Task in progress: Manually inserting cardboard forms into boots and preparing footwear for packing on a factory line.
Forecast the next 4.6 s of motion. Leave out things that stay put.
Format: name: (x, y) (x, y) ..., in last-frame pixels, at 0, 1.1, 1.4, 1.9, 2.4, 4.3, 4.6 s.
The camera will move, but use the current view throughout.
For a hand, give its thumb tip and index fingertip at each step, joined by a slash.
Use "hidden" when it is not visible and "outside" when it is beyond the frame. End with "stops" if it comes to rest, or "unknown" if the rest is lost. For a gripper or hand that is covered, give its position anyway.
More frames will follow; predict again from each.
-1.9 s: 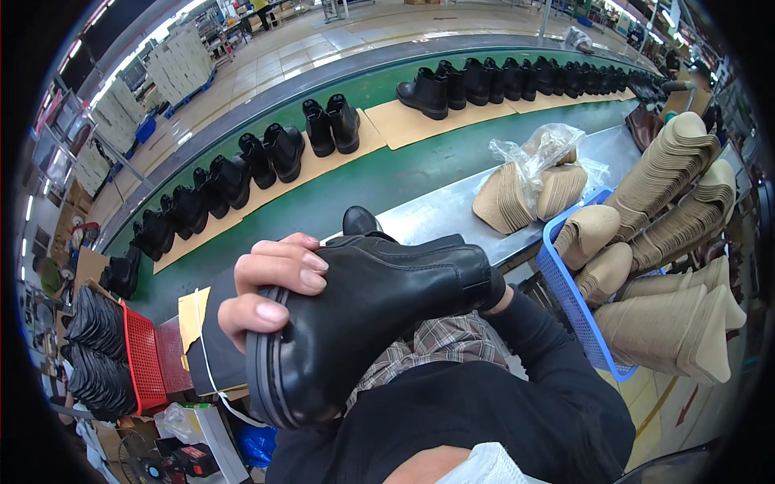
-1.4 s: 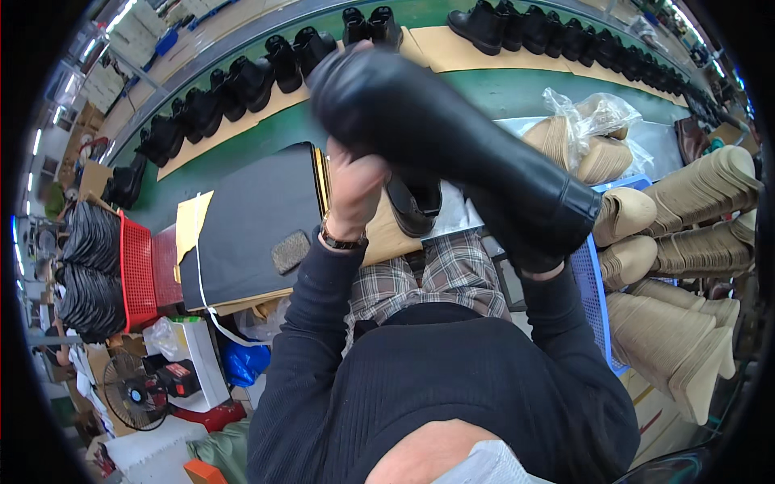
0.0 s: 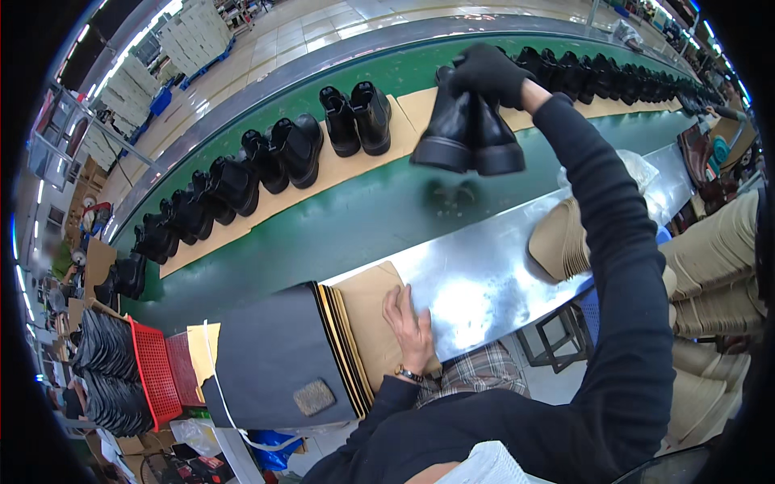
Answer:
black ankle boot: (494, 133) (435, 105) stops
black ankle boot: (446, 127) (399, 111) stops
black ankle boot: hidden (467, 88) (487, 108) (419, 342) (416, 330) (419, 293) (419, 293)
black ankle boot: hidden (492, 79) (516, 122) (461, 279) (468, 288) (481, 261) (481, 261)
clear plastic bag: (636, 172) (636, 172) (636, 172) (636, 172) (636, 172) (637, 197) (604, 182)
left hand: (426, 308)/(407, 288) (428, 314)/(413, 296) (430, 309)/(416, 290) (409, 313)/(401, 297) (405, 279)/(404, 292) (631, 233)/(637, 215) (607, 242)/(612, 226)
right hand: (454, 91)/(461, 86) (487, 87)/(490, 81) (500, 85)/(500, 79) (454, 368)/(452, 339) (471, 257)/(465, 256) (625, 224)/(628, 215) (643, 159)/(644, 155)

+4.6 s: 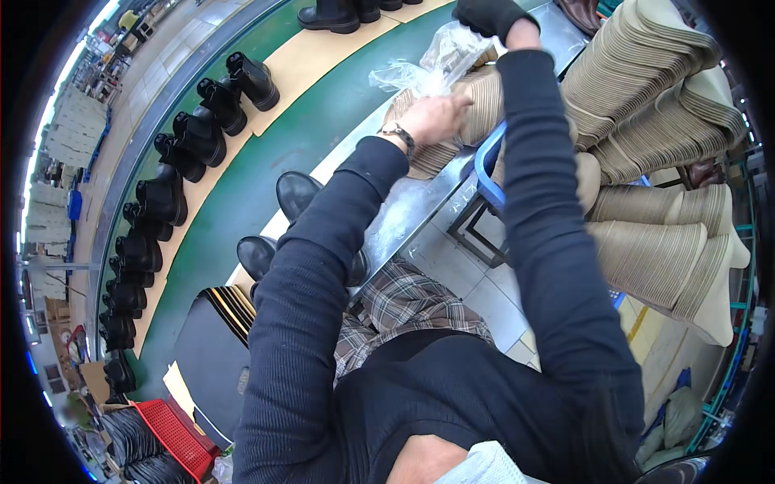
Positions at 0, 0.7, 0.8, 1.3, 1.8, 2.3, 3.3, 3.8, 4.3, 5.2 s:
clear plastic bag: (438, 63) (338, 90) stops
stack of cardboard forms: (480, 104) (469, 102) (471, 100) (456, 108) (444, 118) (428, 126) (414, 141) (405, 153) (412, 154) (417, 138)
left hand: (465, 118)/(466, 101) (470, 140)/(445, 112) (476, 143)/(442, 113) (468, 119)/(440, 89) (452, 131)/(474, 81) (439, 136)/(450, 81) (426, 151)/(442, 96) (411, 157)/(429, 104) (415, 167)/(435, 111) (390, 172)/(413, 115)
right hand: (474, 20)/(475, 16) (483, 67)/(496, 68) (482, 61)/(489, 72) (472, 82)/(484, 94) (476, 104)/(474, 107) (457, 113)/(459, 118) (437, 135)/(445, 134) (440, 137)/(444, 134) (451, 113)/(456, 112) (424, 112)/(447, 105)

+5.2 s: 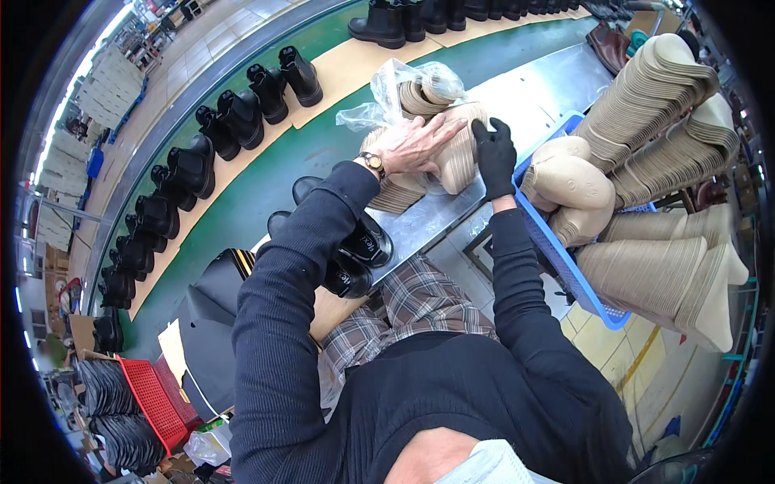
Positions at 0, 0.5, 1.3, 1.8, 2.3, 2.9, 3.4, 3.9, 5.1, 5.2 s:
stack of cardboard forms: (458, 148) (424, 114) (427, 128) (377, 89) (293, 172) (234, 240) (212, 344) (191, 380) (175, 379) (171, 369)
stack of cardboard forms: hidden hidden (470, 98) (458, 15) (347, 96) (303, 165) (271, 250) (223, 290) (177, 350) (174, 338)
left hand: (432, 171)/(462, 122) (402, 83)/(390, 80) (442, 131)/(403, 106) (341, 78)/(366, 68) (241, 169)/(268, 137) (183, 249)/(222, 201) (199, 354)/(197, 311) (206, 415)/(188, 376) (175, 369)/(158, 383) (175, 361)/(155, 373)
right hand: (470, 122)/(490, 120) (414, 53)/(425, 61) (463, 105)/(479, 112) (443, 13)/outside (322, 96)/(309, 89) (279, 154)/(266, 157) (242, 280)/(226, 256) (218, 293)/(216, 271) (247, 296)/(247, 287) (249, 296)/(250, 283)

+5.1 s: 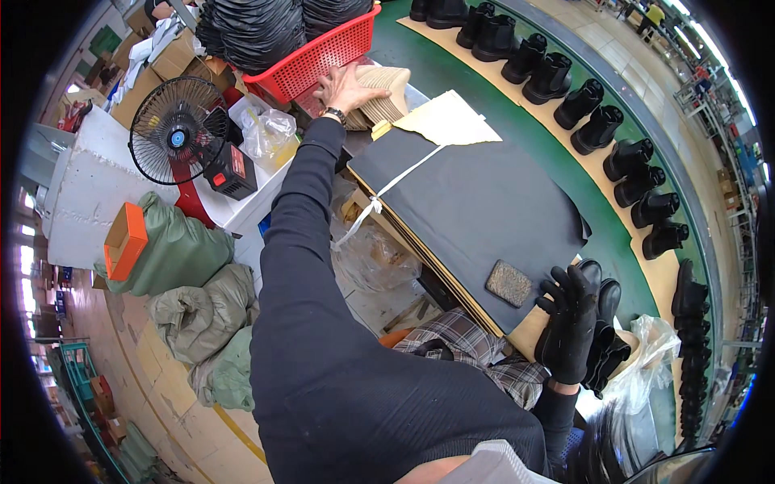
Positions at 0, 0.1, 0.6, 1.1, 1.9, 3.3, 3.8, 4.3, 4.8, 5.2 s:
clear plastic bag: (644, 363) (644, 363) (644, 363) (644, 363) (642, 341) (602, 228) (645, 264) (671, 327) (383, 246) (433, 304)
stack of cardboard forms: (378, 97) (394, 93) (376, 86) stops
stack of cardboard forms: (649, 344) (649, 344) (649, 344) (649, 344) (650, 332) (619, 409) (614, 409) hidden hidden hidden
stack of cardboard forms: (395, 90) (411, 88) (393, 87) hidden hidden hidden hidden hidden hidden hidden
left hand: (388, 95)/(354, 64) (400, 97)/(368, 62) (326, 84)/(320, 88) (295, 76)/(300, 77) (519, 52)/(532, 38) (622, 153)/(619, 157) (681, 201)/(679, 207) (709, 334)/(739, 279) (284, 217)/(267, 195) (429, 311)/(429, 290)
right hand: (591, 296)/(572, 268) (592, 300)/(577, 272) (598, 345)/(591, 318) (655, 388)/(653, 369) (646, 341)/(659, 354) (627, 432)/(637, 405) (636, 416)/(641, 405) (710, 317)/(746, 313) (429, 390)/(441, 295) (439, 326)/(433, 305)

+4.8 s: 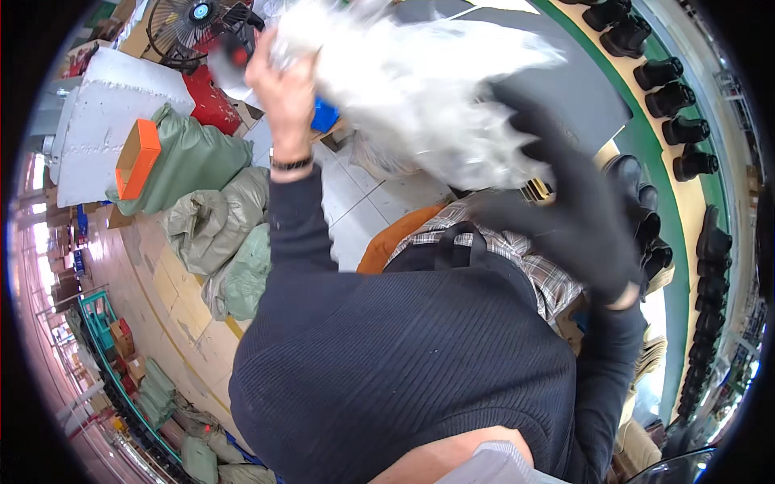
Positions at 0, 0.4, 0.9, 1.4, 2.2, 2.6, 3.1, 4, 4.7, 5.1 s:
clear plastic bag: (418, 91) (463, 182) (401, 117) hidden hidden hidden hidden hidden hidden hidden
stack of cardboard forms: (652, 275) (652, 275) (652, 275) (652, 275) (652, 275) (652, 275) (652, 275) (658, 304) (645, 322) (640, 324)
stack of cardboard forms: hidden hidden hidden (691, 359) (657, 353) (667, 326) (714, 321) (653, 327) (651, 342) (645, 345)
left hand: (313, 41)/(297, 21) (460, 188)/(461, 168) (407, 135)/(402, 114) (475, 218)/(486, 205) (673, 280)/(682, 244) (691, 324)/(694, 291) (712, 309)/(710, 281) (660, 292)/(660, 282) (650, 319)/(648, 298) (646, 315)/(649, 299)
right hand: (480, 217)/(495, 94) (471, 207)/(465, 182) (468, 208)/(472, 188) (645, 314)/(656, 289) (645, 328)/(646, 365) (652, 312)/(642, 343) (680, 290)/(698, 345) (622, 319)/(643, 339) (659, 332)/(646, 346) (654, 329)/(640, 349)

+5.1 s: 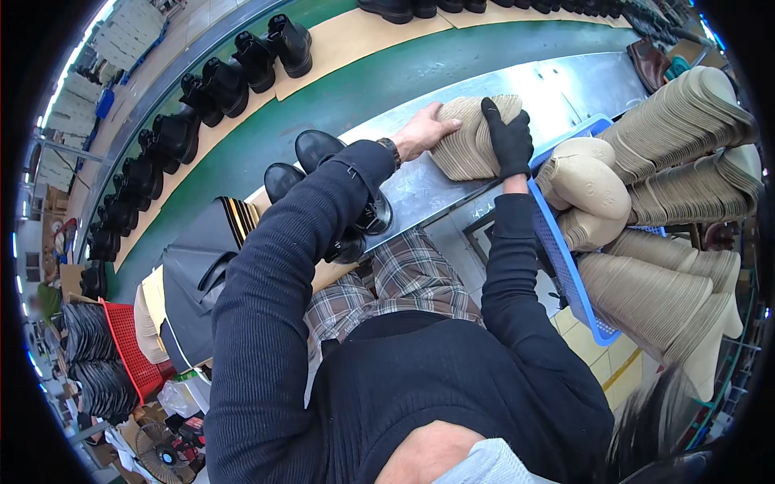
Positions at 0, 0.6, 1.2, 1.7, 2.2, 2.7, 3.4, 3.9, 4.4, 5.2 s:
stack of cardboard forms: (148, 327) (148, 327) (148, 327) (148, 327) (148, 327) (153, 325) (156, 312) stops
single cardboard form: hidden hidden hidden (163, 355) (161, 349) (156, 344) (159, 345) (162, 345) (154, 342) (129, 356)
left hand: (459, 124)/(446, 111) (176, 188)/(164, 166) (160, 358)/(161, 354) (157, 358)/(160, 360) (151, 353)/(152, 354) (151, 351)/(146, 354) (147, 311)/(145, 321) (158, 347)/(159, 344) (152, 347)/(153, 351) (133, 365)/(135, 369)
right hand: (483, 103)/(517, 113) (442, 96)/(452, 68) (324, 137)/(312, 101) (314, 151)/(299, 115) (323, 156)/(312, 121) (311, 163)/(299, 126) (284, 192)/(266, 159) (277, 193)/(267, 161) (288, 188)/(275, 157) (279, 201)/(260, 169)

